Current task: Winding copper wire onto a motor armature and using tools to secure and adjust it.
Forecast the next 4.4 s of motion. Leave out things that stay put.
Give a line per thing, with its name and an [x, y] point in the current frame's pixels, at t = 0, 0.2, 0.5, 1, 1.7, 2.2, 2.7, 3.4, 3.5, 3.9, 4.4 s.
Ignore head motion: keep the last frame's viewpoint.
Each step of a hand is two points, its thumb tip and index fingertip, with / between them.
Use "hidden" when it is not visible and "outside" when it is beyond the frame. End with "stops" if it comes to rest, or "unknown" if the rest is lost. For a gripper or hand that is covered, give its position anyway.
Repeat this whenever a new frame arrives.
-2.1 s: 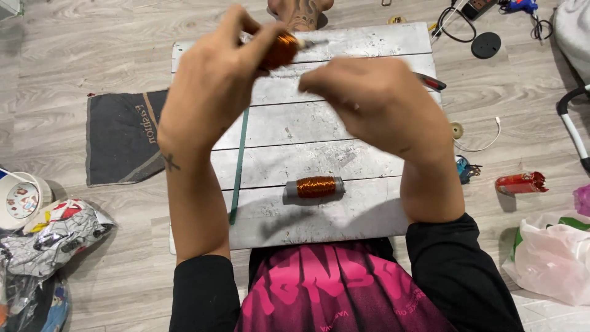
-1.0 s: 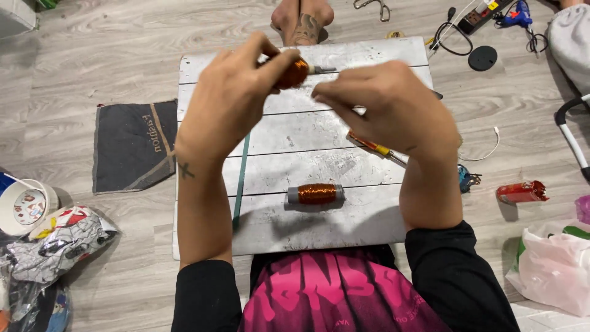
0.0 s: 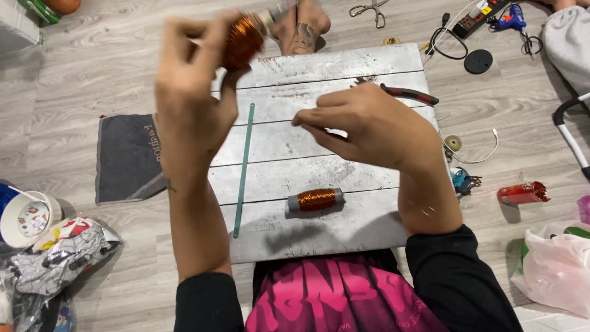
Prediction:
copper-wound motor armature: [242, 41] [288, 94] [316, 183] [300, 135] [317, 163] [285, 131] [284, 153] [303, 177] [302, 176] [304, 181] [300, 171]
left hand: [246, 64]/[239, 14] [282, 98]/[288, 81] [304, 181]/[322, 160] [293, 135]/[303, 120] [313, 172]/[323, 147] [287, 144]/[291, 116] [278, 168]/[285, 143] [294, 192]/[298, 162] [293, 195]/[301, 154] [293, 198]/[313, 172] [284, 181]/[306, 160]
right hand: [315, 128]/[301, 124] [339, 120]/[320, 111] [347, 109]/[333, 116] [329, 151]/[320, 151] [332, 136]/[327, 142] [309, 163]/[309, 163] [311, 162]/[309, 159] [318, 165]/[316, 165] [317, 163]/[314, 165] [317, 160]/[313, 162] [328, 152]/[323, 147]

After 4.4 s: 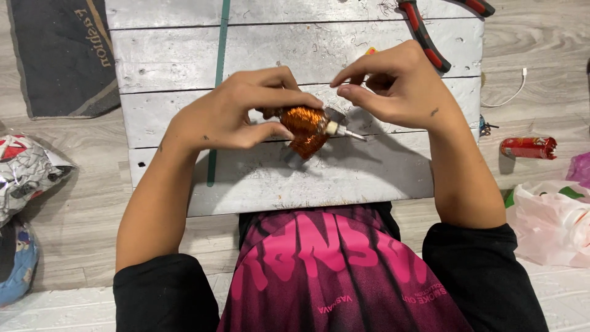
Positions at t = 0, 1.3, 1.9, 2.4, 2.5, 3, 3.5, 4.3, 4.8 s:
copper-wound motor armature: [304, 122] outside [258, 48] [296, 69] [296, 65] [293, 66] [317, 119] [287, 74] [278, 64]
left hand: [281, 134]/[315, 108] [155, 32]/outside [266, 71]/[262, 22] [299, 90]/[302, 40] [297, 91]/[300, 39] [300, 89]/[300, 43] [304, 137]/[326, 104] [291, 101]/[296, 50] [280, 88]/[287, 44]
right hand: [345, 94]/[338, 86] [372, 71]/[363, 76] [344, 76]/outside [316, 78]/[315, 74] [319, 80]/[318, 72] [331, 93]/[320, 86] [344, 89]/[337, 84] [321, 92]/[311, 86] [332, 92]/[322, 84]

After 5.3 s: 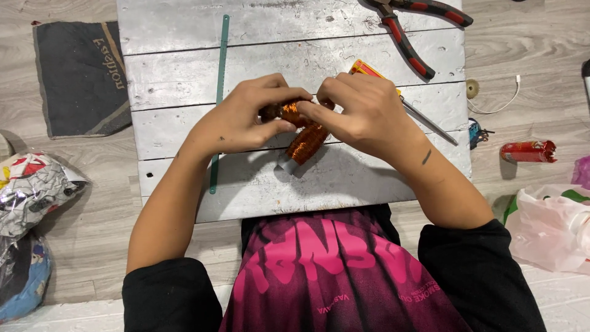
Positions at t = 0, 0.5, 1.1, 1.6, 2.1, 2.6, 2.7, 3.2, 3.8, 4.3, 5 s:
copper-wound motor armature: [293, 112] [310, 126] [314, 131] [296, 75] [298, 74] [298, 73] [298, 72] [300, 74] [299, 73] [297, 74] [296, 85]
left hand: [292, 128]/[307, 97] [301, 139]/[302, 63] [300, 149]/[321, 119] [298, 101]/[291, 57] [301, 96]/[293, 56] [301, 94]/[289, 57] [302, 94]/[288, 57] [303, 97]/[285, 63] [301, 94]/[282, 63] [300, 97]/[285, 51] [294, 105]/[291, 70]
right hand: [312, 97]/[310, 105] [317, 108]/[316, 100] [319, 103]/[318, 94] [340, 84]/[343, 68] [316, 87]/[325, 78] [315, 84]/[323, 69] [316, 84]/[323, 71] [315, 87]/[324, 75] [316, 82]/[322, 72] [318, 84]/[316, 81] [306, 94]/[326, 59]

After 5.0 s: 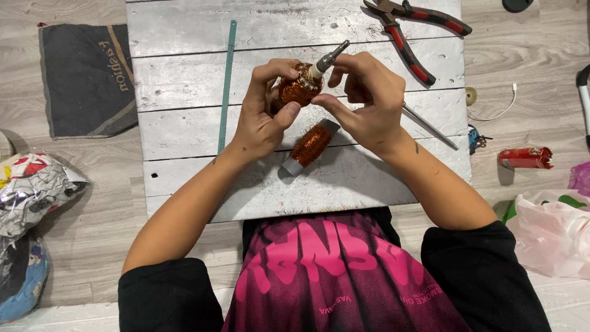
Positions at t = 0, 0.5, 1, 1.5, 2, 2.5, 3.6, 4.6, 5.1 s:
copper-wound motor armature: [298, 89] [298, 89] [297, 82] [296, 83] [291, 81] [308, 124] [309, 124] [302, 111] [290, 110]
left hand: [296, 108]/[293, 74] [292, 100]/[286, 69] [297, 104]/[286, 61] [301, 99]/[282, 63] [294, 92]/[277, 66] [309, 136]/[306, 111] [307, 139]/[311, 112] [300, 126]/[296, 94] [286, 115]/[280, 92]
right hand: [308, 97]/[328, 64] [306, 102]/[324, 71] [306, 95]/[321, 80] [310, 92]/[317, 85] [317, 86]/[316, 80] [325, 73]/[326, 60] [336, 100]/[321, 86] [312, 131]/[306, 91] [325, 97]/[310, 86]

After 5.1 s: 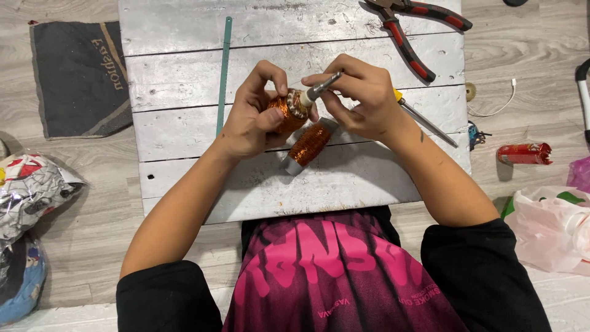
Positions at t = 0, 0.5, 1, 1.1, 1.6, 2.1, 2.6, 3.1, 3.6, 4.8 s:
copper-wound motor armature: [288, 111] [285, 117] [272, 99] [271, 98] [275, 93] [276, 96] [275, 95] [272, 95] [276, 100] [258, 86]
left hand: [284, 115]/[278, 91] [283, 136]/[280, 99] [269, 107]/[260, 76] [270, 106]/[263, 74] [279, 103]/[266, 71] [269, 86]/[266, 68] [274, 89]/[268, 67] [269, 86]/[276, 71] [286, 102]/[284, 84] [245, 66]/[278, 63]
right hand: [324, 96]/[308, 85] [324, 85]/[312, 83] [324, 88]/[315, 73] [326, 92]/[317, 81] [327, 107]/[304, 93] [323, 108]/[299, 93] [317, 116]/[298, 95] [311, 113]/[292, 95] [313, 113]/[300, 103] [305, 104]/[297, 91]

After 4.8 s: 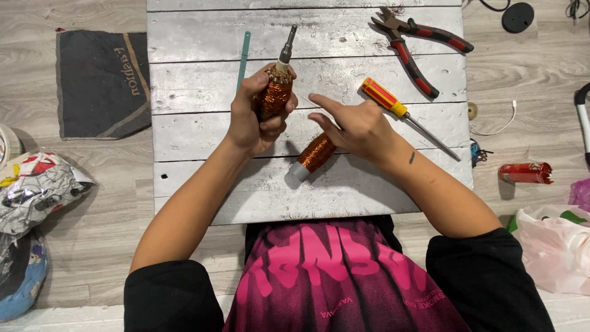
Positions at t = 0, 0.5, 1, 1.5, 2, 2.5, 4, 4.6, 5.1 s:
copper-wound motor armature: [275, 92] [261, 73] [286, 92] [300, 123] [307, 137] [303, 132] [327, 86] [314, 121] [286, 87]
left hand: [265, 74]/[294, 73] [255, 56]/[280, 58] [301, 95]/[298, 85] [301, 132]/[300, 111] [316, 150]/[314, 112] [312, 146]/[318, 116] [321, 104]/[321, 72] [270, 80]/[266, 85] [250, 83]/[241, 85]
right hand: [318, 111]/[311, 98] [320, 124]/[305, 113] [317, 136]/[302, 131] [336, 124]/[310, 121] [330, 116]/[319, 117] [325, 105]/[318, 107] [316, 111]/[332, 124] [314, 140]/[312, 105] [294, 106]/[298, 64]

